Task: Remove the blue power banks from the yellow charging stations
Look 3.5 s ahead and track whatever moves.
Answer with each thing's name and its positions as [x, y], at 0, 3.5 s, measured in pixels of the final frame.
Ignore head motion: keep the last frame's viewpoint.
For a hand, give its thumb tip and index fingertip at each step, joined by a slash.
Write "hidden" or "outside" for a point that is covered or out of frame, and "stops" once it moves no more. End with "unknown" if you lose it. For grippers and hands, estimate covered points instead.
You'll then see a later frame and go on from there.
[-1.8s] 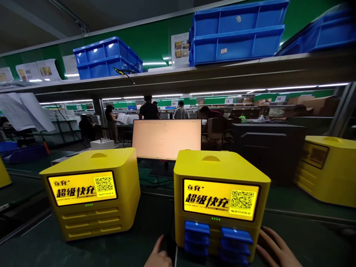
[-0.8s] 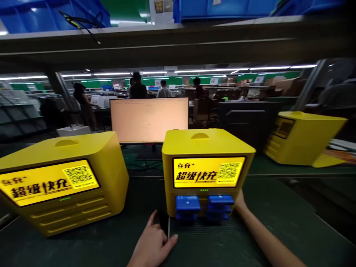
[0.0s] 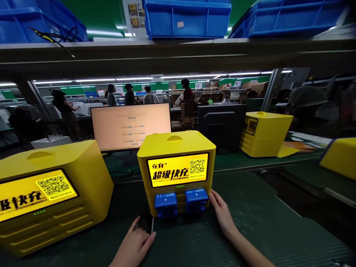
blue power bank: [196, 203] [43, 252]
left hand: [156, 234]/[150, 251] outside
right hand: [210, 194]/[206, 188] [50, 255]/outside

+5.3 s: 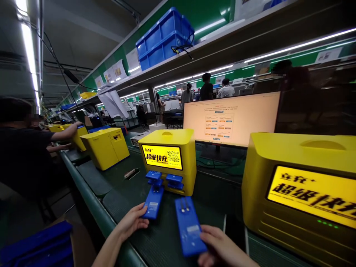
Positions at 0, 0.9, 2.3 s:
yellow charging station: [303, 197] [303, 197] outside
blue power bank: [154, 202] [158, 185] [158, 185]
blue power bank: [189, 225] [177, 189] [181, 188]
left hand: [150, 205]/[149, 202] [178, 193]/[180, 192] outside/[285, 237]
right hand: [199, 236]/[196, 236] [194, 205]/[195, 197] unknown

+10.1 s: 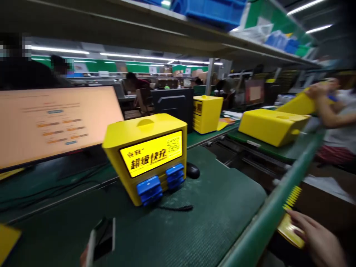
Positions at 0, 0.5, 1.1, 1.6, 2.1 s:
yellow charging station: [7, 241] outside outside outside outside
right hand: [288, 215]/[291, 213] outside outside [125, 241]/[125, 242] unknown

